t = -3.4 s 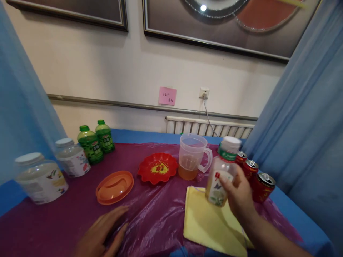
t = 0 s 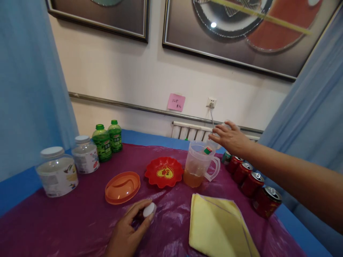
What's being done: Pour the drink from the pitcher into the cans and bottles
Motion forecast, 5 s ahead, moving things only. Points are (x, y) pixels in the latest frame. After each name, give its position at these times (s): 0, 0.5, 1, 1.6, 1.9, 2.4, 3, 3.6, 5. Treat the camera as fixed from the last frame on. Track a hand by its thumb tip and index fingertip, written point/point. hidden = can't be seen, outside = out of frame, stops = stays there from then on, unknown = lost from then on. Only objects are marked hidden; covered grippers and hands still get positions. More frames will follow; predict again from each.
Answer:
clear plastic bottle with green neck band: (215, 141) (210, 134) (220, 132) (167, 196) (171, 194) (169, 201) (170, 200) (158, 211) hidden
white bottle cap: (150, 210) (151, 212) (147, 217) (153, 186) (157, 185) (162, 196) (165, 181) (149, 183) hidden
left hand: (153, 214)/(152, 204) (153, 216)/(154, 206) (150, 219)/(149, 206) (158, 190)/(155, 176) (158, 193)/(159, 176) (172, 201)/(168, 167) (170, 184)/(159, 171) (161, 209)/(155, 189) (179, 190)/(185, 183)
right hand: (220, 139)/(210, 138) (207, 142)/(198, 145) (216, 140)/(222, 130) (164, 209)/(167, 185) (169, 204)/(173, 183) (167, 216)/(169, 188) (168, 217)/(170, 190) (168, 233)/(165, 191) (270, 202)/(275, 191)

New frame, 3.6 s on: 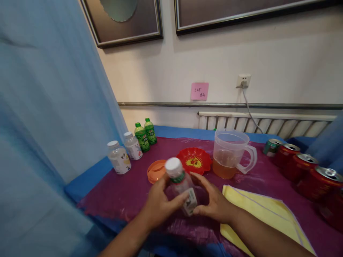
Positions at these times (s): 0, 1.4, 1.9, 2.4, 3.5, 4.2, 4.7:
clear plastic bottle with green neck band: (183, 191) hidden hidden hidden (109, 170) stops
red drink can: (335, 211) (341, 199) (340, 203) (283, 143) (226, 131) (225, 130) (228, 124)
left hand: (184, 190)/(179, 172) (203, 176)/(208, 170) (202, 178)/(209, 178) (201, 177)/(207, 178) (198, 179)/(206, 180) stops
right hand: (192, 211)/(189, 175) outside (324, 205)/(338, 199) (274, 153)/(286, 136) (229, 128)/(222, 128) (229, 127)/(223, 127) (234, 121)/(224, 122)

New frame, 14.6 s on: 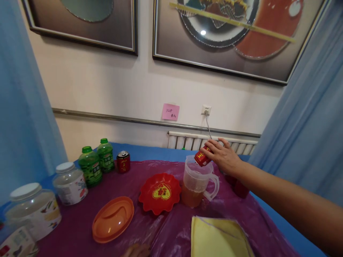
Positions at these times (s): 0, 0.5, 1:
red drink can: (204, 156) (207, 158) (189, 201)
right hand: (212, 153)/(202, 149) (216, 156)/(206, 150) (189, 218)/(196, 186)

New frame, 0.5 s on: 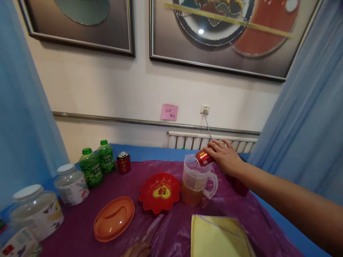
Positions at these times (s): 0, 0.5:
red drink can: (205, 156) (187, 199)
right hand: (214, 155)/(203, 149) (186, 216)/(193, 184)

